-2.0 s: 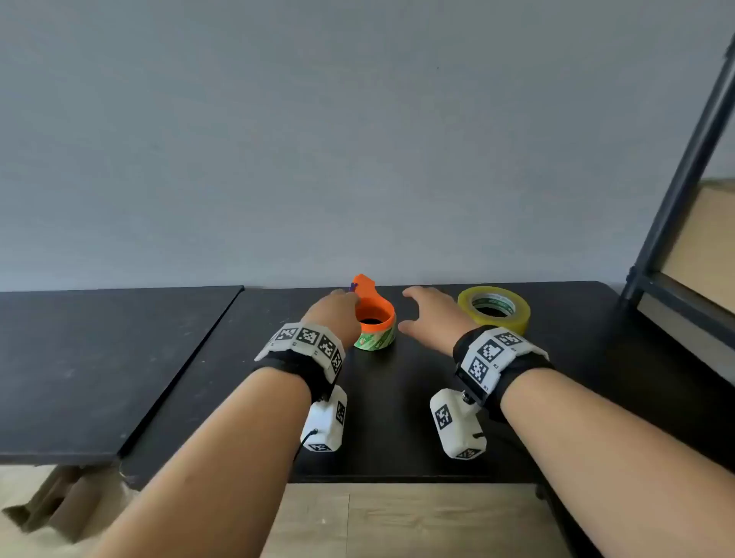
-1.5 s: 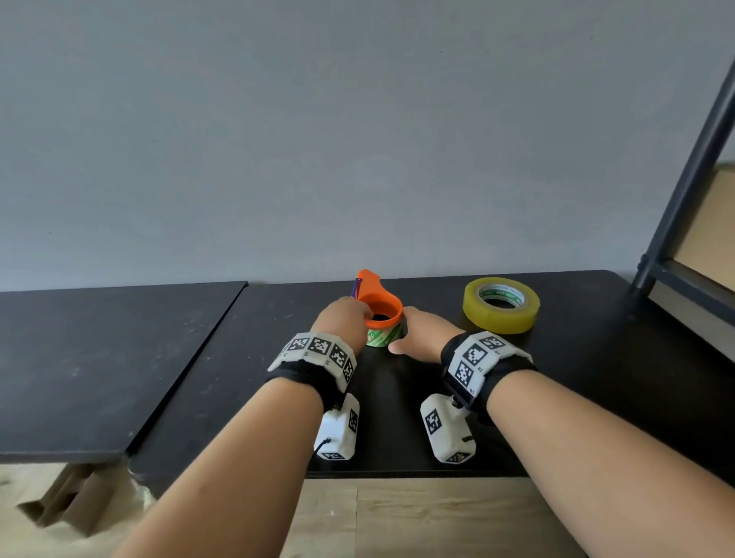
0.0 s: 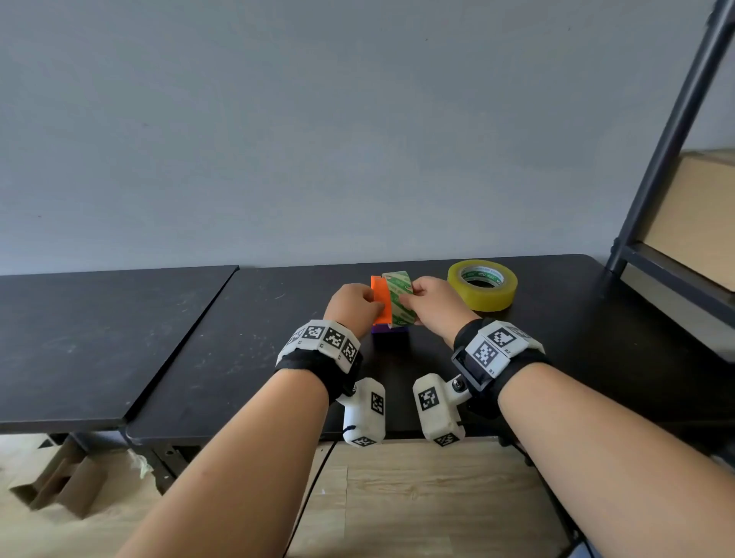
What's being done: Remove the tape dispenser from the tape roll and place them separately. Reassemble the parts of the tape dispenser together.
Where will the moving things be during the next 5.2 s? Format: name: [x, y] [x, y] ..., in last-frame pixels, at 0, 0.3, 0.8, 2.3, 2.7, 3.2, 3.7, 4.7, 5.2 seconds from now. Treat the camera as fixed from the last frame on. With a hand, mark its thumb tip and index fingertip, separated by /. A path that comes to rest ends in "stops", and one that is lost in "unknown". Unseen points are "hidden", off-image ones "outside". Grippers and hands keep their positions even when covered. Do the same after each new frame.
orange and blue tape dispenser: [381, 303] [377, 294] [357, 299] [352, 301] [346, 299] [384, 301] [356, 308] [388, 291] [392, 287]
green patterned tape roll: [399, 298] [409, 295] [410, 303] [541, 322] stops
left hand: [380, 305]/[379, 314] [366, 292]/[365, 289] [370, 314]/[373, 312] [374, 310]/[371, 302] [379, 309]/[379, 312] [347, 287]/[352, 293] [325, 321]/[323, 322] [375, 300]/[374, 285] [375, 291]/[381, 273]
right hand: [400, 295]/[399, 296] [410, 291]/[411, 292] [419, 307]/[415, 300] [462, 307]/[452, 294] [432, 308]/[427, 296] [404, 305]/[412, 306] [394, 297]/[394, 295] [462, 299]/[461, 293] [470, 293]/[467, 295]

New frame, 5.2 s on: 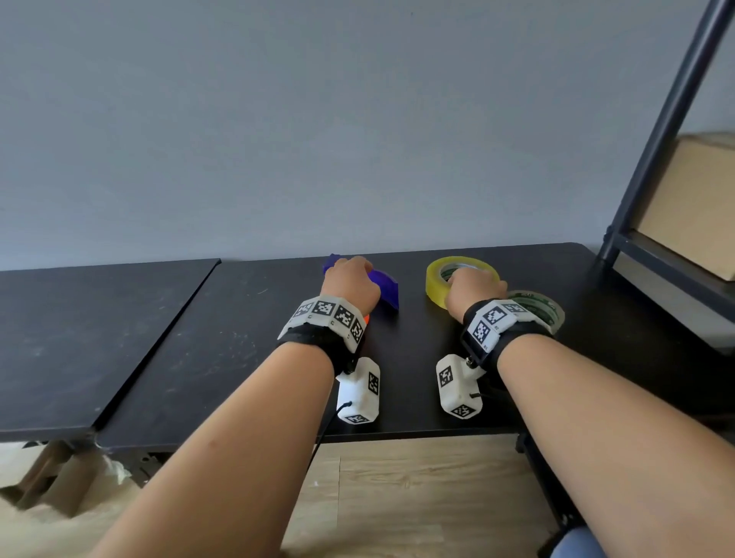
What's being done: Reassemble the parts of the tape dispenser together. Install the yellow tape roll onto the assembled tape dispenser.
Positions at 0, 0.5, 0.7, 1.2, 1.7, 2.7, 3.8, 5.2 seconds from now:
orange and blue tape dispenser: [371, 286] [321, 317] [321, 317] [321, 317] [321, 317] [321, 317] [315, 306] [350, 218]
yellow tape roll: [461, 280] [402, 233] [385, 248] [376, 276] [341, 275] [342, 310] [350, 297] [375, 253]
left hand: [359, 286]/[367, 266] [386, 232]/[367, 238] [362, 239]/[360, 255] [340, 231]/[345, 259] [328, 275]/[309, 278] [316, 303]/[313, 309] [321, 278]/[334, 291] [371, 258]/[369, 252]
right hand: [459, 286]/[457, 288] [402, 261]/[393, 270] [390, 268]/[381, 251] [395, 265]/[403, 271] [357, 266]/[373, 273] [372, 295]/[380, 305] [340, 303]/[344, 285] [378, 238]/[376, 248]

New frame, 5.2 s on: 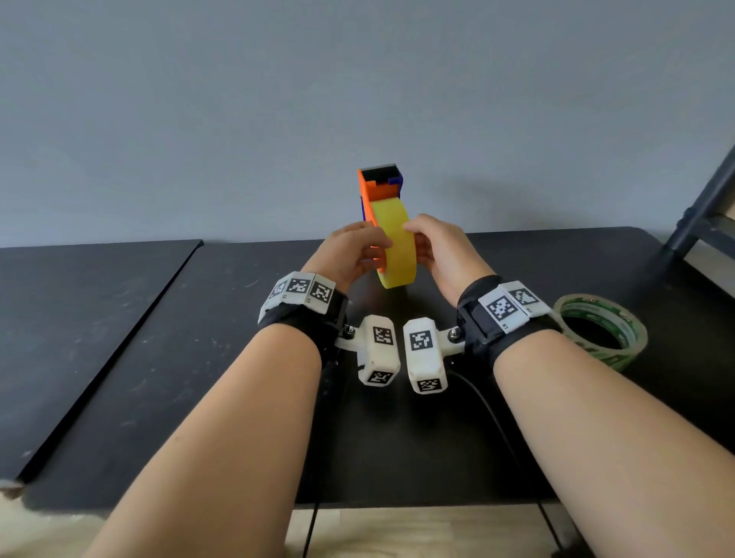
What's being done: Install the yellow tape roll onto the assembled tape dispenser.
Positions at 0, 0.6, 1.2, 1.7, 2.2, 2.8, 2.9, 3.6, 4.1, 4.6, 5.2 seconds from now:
left hand: [388, 247]/[385, 240] [392, 240]/[382, 239] [395, 240]/[390, 240] [391, 226]/[391, 236] [394, 238]/[393, 237] [388, 220]/[387, 236] [390, 223]/[389, 234] [391, 231]/[389, 236] [395, 246]/[393, 238] [392, 227]/[389, 236] [391, 240]/[388, 238]
right hand: [399, 223]/[394, 234] [399, 221]/[395, 232] [403, 236]/[402, 237] [402, 237]/[395, 239] [404, 237]/[403, 235] [401, 241]/[404, 245] [402, 240]/[403, 244] [402, 240]/[405, 245] [399, 237]/[396, 239] [400, 238]/[402, 247] [397, 238]/[397, 243]

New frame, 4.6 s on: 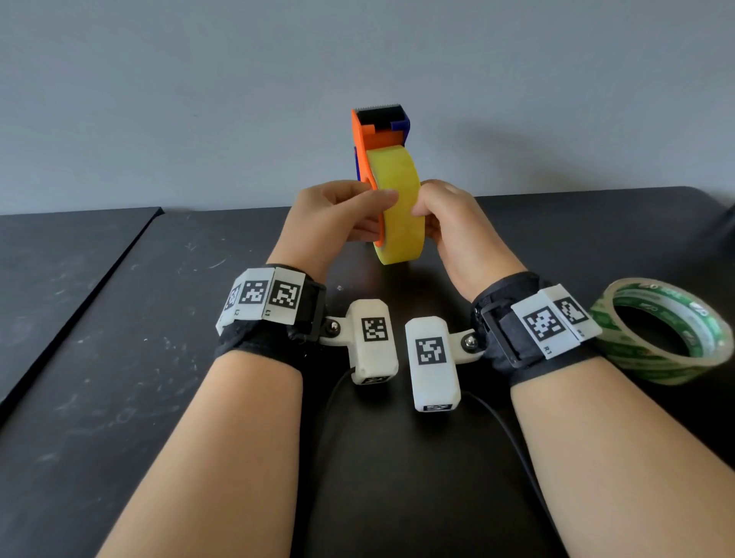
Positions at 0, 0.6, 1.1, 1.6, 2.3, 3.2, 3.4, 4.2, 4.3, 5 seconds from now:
left hand: [393, 191]/[388, 202] [392, 208]/[387, 205] [392, 198]/[386, 200] [387, 180]/[386, 199] [386, 176]/[384, 202] [394, 200]/[384, 209] [389, 191]/[386, 201] [397, 205]/[386, 205] [398, 209]/[387, 205] [383, 189]/[384, 203]
right hand: [404, 206]/[407, 218] [400, 205]/[400, 213] [401, 204]/[408, 219] [402, 206]/[403, 222] [404, 217]/[413, 218] [397, 194]/[389, 208] [399, 206]/[404, 215] [399, 194]/[383, 206] [398, 197]/[386, 204] [402, 200]/[400, 214]

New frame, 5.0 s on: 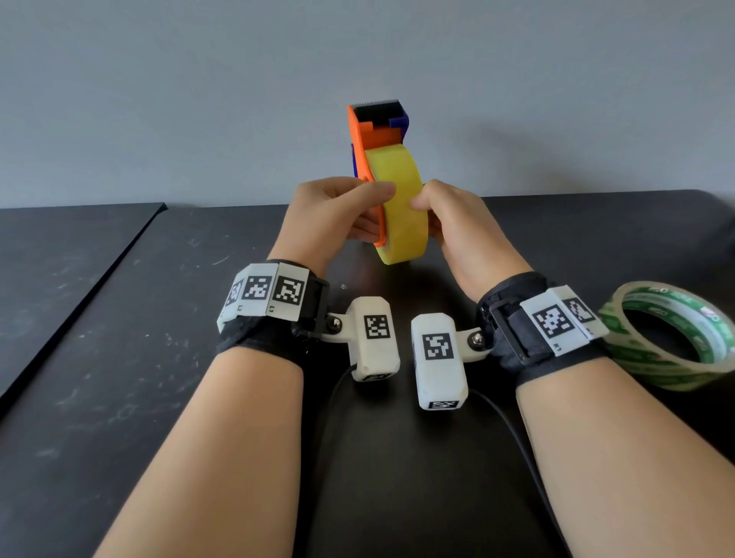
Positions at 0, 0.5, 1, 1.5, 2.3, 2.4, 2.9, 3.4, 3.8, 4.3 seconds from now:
left hand: [389, 187]/[390, 201] [393, 202]/[382, 206] [387, 184]/[385, 198] [398, 197]/[390, 197] [383, 175]/[383, 197] [385, 176]/[384, 198] [390, 189]/[386, 196] [382, 178]/[383, 192] stops
right hand: [408, 198]/[405, 212] [398, 199]/[393, 208] [398, 209]/[390, 217] [399, 192]/[384, 198] [399, 200]/[386, 211] [399, 199]/[387, 207] [401, 202]/[392, 206] [400, 204]/[387, 217] [403, 198]/[384, 204] [400, 185]/[382, 195]

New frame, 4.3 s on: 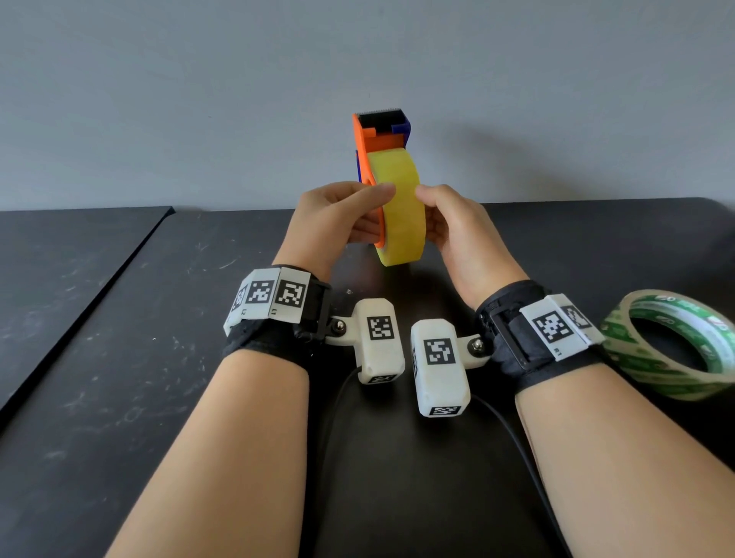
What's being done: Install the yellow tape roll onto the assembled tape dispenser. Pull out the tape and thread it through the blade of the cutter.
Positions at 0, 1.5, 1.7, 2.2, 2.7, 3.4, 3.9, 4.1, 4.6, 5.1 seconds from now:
orange and blue tape dispenser: [376, 159] [415, 205] [415, 207] [413, 207] [410, 205] [412, 202] [406, 210] [408, 213] [442, 297] [439, 301]
yellow tape roll: [399, 207] [414, 269] [415, 272] [418, 271] [415, 270] [415, 271] [425, 284] [420, 284] [411, 311] [406, 313]
left hand: [390, 186]/[390, 201] [398, 296]/[402, 254] [408, 296]/[408, 252] [415, 287]/[415, 245] [407, 288]/[417, 249] [407, 306]/[400, 244] [426, 297]/[421, 305] [406, 298]/[416, 273] [397, 245]/[401, 259] [408, 213]/[397, 263]
right hand: [407, 192]/[389, 201] [433, 244]/[428, 248] [444, 246]/[447, 237] [429, 261]/[422, 247] [436, 231]/[426, 247] [441, 216]/[425, 215] [448, 176]/[437, 199] [443, 177]/[431, 197] [461, 188]/[443, 194] [486, 200]/[434, 183]

